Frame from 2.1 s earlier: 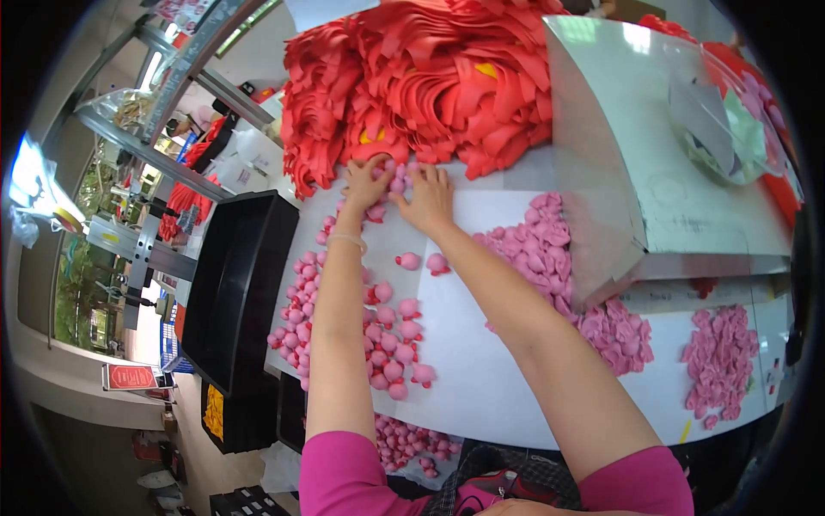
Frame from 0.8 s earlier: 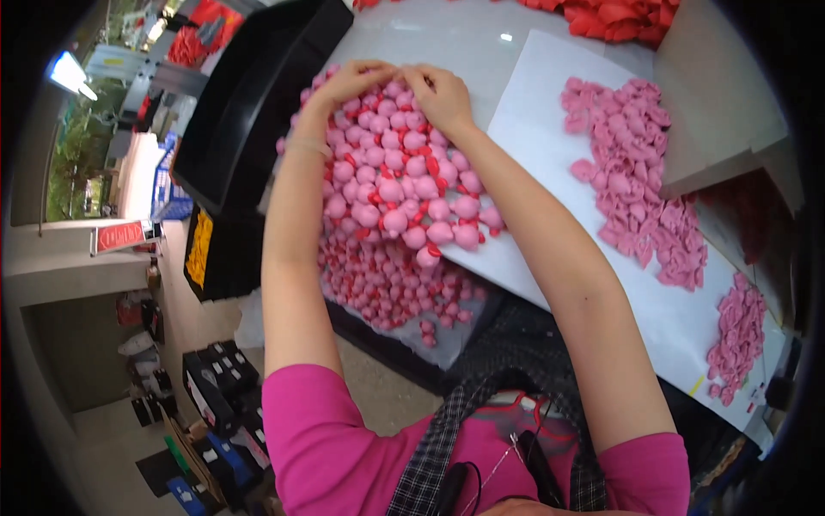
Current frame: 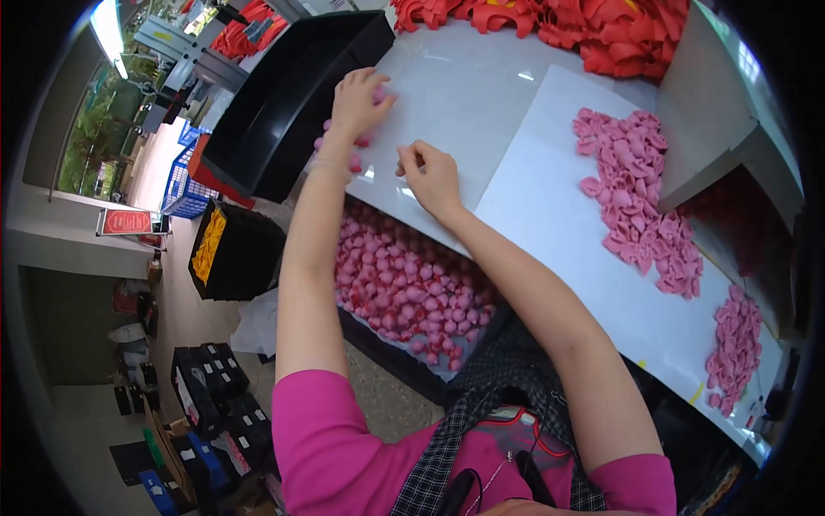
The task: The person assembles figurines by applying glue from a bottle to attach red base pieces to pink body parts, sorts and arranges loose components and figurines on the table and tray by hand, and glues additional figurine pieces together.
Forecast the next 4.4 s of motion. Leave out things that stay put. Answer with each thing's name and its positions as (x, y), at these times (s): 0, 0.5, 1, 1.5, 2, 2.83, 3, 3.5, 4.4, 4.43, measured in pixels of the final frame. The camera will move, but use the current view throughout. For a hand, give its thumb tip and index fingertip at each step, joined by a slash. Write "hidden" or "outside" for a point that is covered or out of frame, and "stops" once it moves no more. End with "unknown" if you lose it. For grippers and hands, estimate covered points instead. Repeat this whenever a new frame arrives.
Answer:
pile of pink figurines with red feet: (406, 286) (406, 286) (378, 292) (413, 294) (440, 306) stops
left hand: (391, 96)/(385, 76) (343, 162)/(329, 154) (446, 299)/(416, 260) (385, 220)/(362, 201) (425, 307)/(408, 284) (415, 301)/(441, 298) (416, 306)/(451, 301) (411, 317)/(448, 315) (553, 210)/(552, 170) (566, 189)/(565, 151)
right hand: (393, 150)/(400, 163) (394, 161)/(402, 172) (444, 292)/(452, 301) (529, 341)/(535, 347) (464, 300)/(458, 291) (504, 306)/(470, 345) (509, 303)/(479, 343) (506, 306)/(477, 341) (519, 378)/(511, 356) (534, 377)/(527, 355)

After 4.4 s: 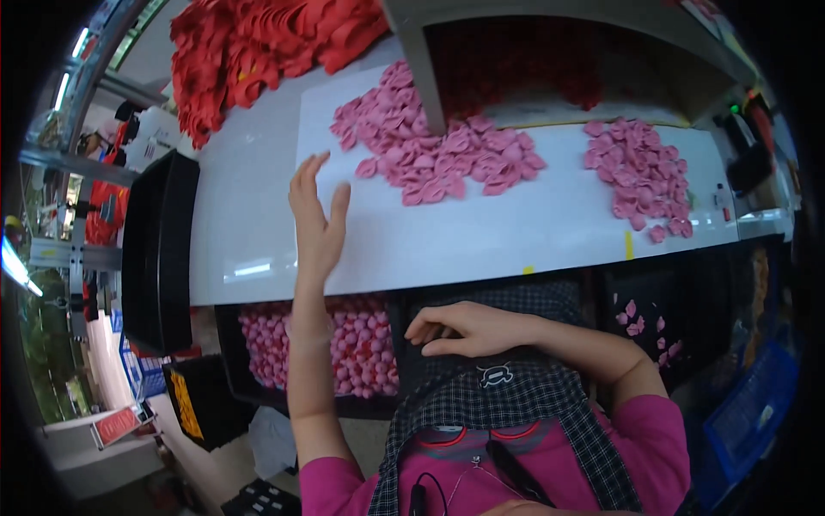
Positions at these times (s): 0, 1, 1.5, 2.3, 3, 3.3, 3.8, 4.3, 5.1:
glue bottle with blue nozzle: (722, 199) (722, 199) (722, 199) (722, 199) (722, 199) (722, 199) (741, 217) (715, 258) (577, 195)
left hand: (341, 189)/(322, 161) (321, 93)/(314, 80) (346, 115)/(347, 100) (354, 58)/(363, 57) (351, 94)/(358, 85) (370, 138)/(354, 116) (455, 141)/(438, 112) (516, 185)/(523, 157) (498, 158)/(498, 142)
right hand: (426, 354)/(412, 338) (701, 190)/(703, 183) (705, 213)/(710, 205) (687, 156)/(680, 150) (728, 223)/(745, 232) (714, 199)/(729, 200) (734, 212)/(737, 207) (707, 259)/(707, 248) (570, 209)/(574, 189)

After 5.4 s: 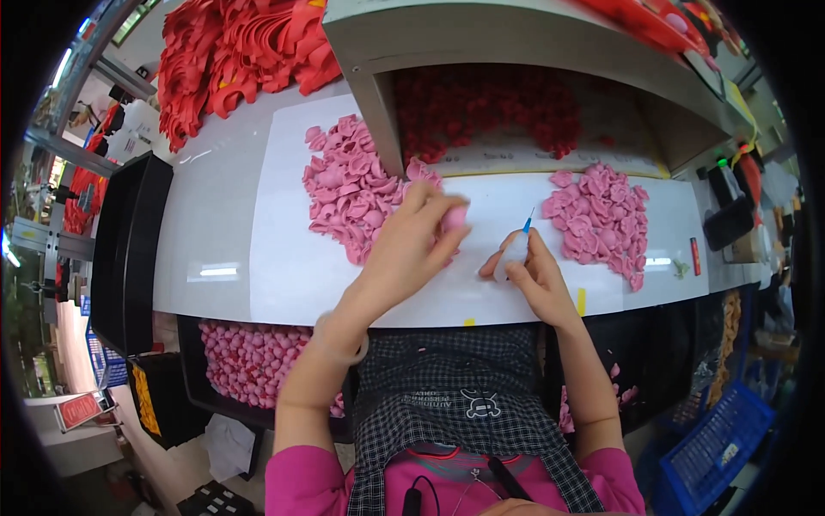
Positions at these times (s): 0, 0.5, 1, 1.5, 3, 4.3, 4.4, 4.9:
glue bottle with blue nozzle: (513, 254) (411, 231) (448, 212) (508, 236) (493, 289) (502, 271) stops
pink figurine half shell: (454, 217) (372, 234) (410, 285) (428, 286) (447, 299) (457, 277) stops
left hand: (451, 239)/(453, 216) (375, 246)/(381, 228) (415, 294)/(415, 274) (434, 303)/(425, 285) (448, 308)/(434, 290) (463, 296)/(437, 246) stops
right hand: (500, 265)/(501, 249) (400, 252)/(404, 223) (446, 223)/(450, 184) (496, 243)/(507, 220) (462, 310)/(452, 279) (491, 276)/(497, 259) (489, 277)/(496, 259) (481, 280)/(491, 260)

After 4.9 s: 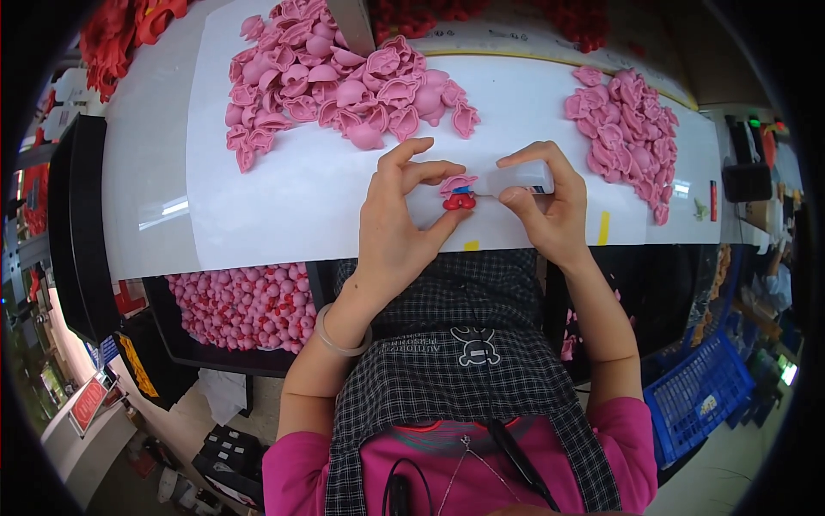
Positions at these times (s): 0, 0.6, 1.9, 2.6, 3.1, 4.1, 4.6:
glue bottle with blue nozzle: (514, 181) (542, 184) (548, 175) (519, 195) (516, 201) (535, 199) (548, 227)
pink figurine half shell: (456, 184) (459, 185) (460, 186) (453, 192) (453, 191) (471, 201) (485, 223)
pink figurine half shell: hidden hidden (511, 168) (461, 187) (458, 187) (474, 196) (485, 218)
left hand: (464, 210)/(427, 143) (465, 207)/(425, 144) (460, 205)/(428, 140) (460, 205)/(431, 135) (465, 204)/(428, 134) (467, 214)/(450, 163) (454, 228)/(457, 222)
right hand: (493, 193)/(504, 166) (517, 190)/(537, 168) (509, 184)/(518, 156) (468, 210)/(473, 180) (467, 205)/(471, 177) (479, 218)/(488, 173) (491, 243)/(500, 202)

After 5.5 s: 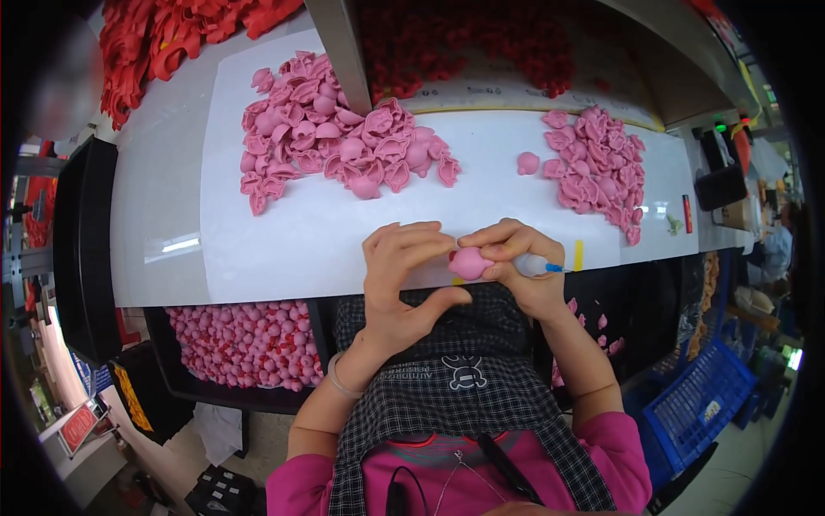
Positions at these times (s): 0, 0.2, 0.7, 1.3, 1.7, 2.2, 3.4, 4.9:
glue bottle with blue nozzle: (531, 264) (521, 267) (503, 249) (485, 268) (473, 176) (481, 91) (482, 241) (482, 231)
pink figurine half shell: (469, 266) (463, 272) (438, 255) (419, 253) (345, 219) (216, 239) stops
red feet piece: (452, 257) (454, 255) (457, 250) (424, 249) (361, 215) (224, 231) stops
pink figurine half shell: (469, 262) (463, 269) (438, 251) (419, 249) (345, 216) (216, 238) stops
pink figurine half shell: hidden hidden hidden hidden hidden hidden (423, 250) (411, 203)
red feet piece: hidden hidden hidden hidden hidden hidden (434, 242) (415, 214)
left hand: (466, 284)/(454, 253) (471, 291)/(458, 255) (451, 270)/(428, 238) (414, 265)/(412, 234) (344, 229)/(340, 211) (299, 210)/(276, 194) (431, 262)/(397, 203) (404, 229)/(401, 190)
right hand: (482, 273)/(489, 264) (469, 275)/(471, 263) (446, 265)/(458, 232) (426, 272)/(441, 232) (433, 177)/(432, 148) (462, 96)/(462, 79) (439, 264)/(429, 231) (453, 241)/(440, 209)

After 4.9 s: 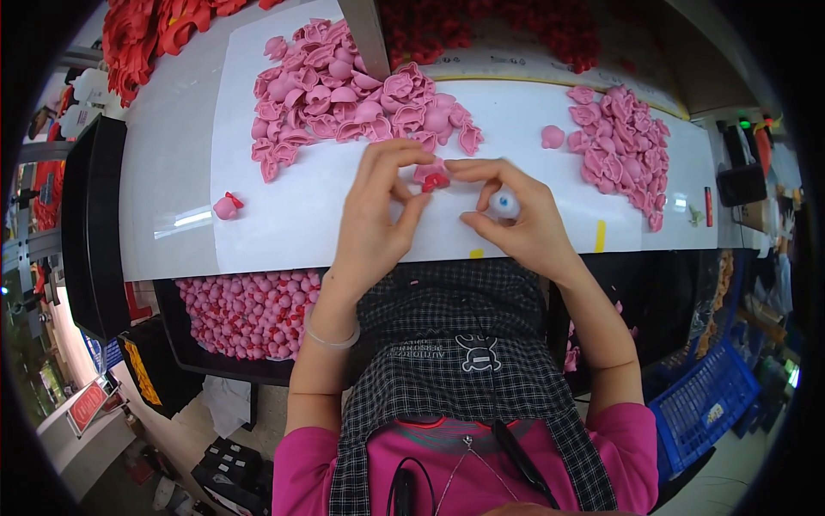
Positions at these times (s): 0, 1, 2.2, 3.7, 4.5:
glue bottle with blue nozzle: (504, 204) (495, 173) (516, 194) (501, 187) (496, 194)
pink figurine half shell: (431, 172) (437, 187) (440, 184) (431, 195) (440, 198)
red feet piece: (434, 183) (439, 201) (441, 199) (429, 209) (433, 208)
pink figurine half shell: (552, 137) (552, 137) (552, 137) (469, 183) (446, 192)
left hand: (423, 198)/(420, 157) (455, 212)/(414, 141) (456, 210)/(416, 137) (447, 221)/(409, 150) (451, 211)/(423, 152)
right hand: (473, 213)/(461, 179) (471, 187)/(483, 164) (495, 205)/(510, 182) (483, 198)/(482, 169) (448, 211)/(453, 187)

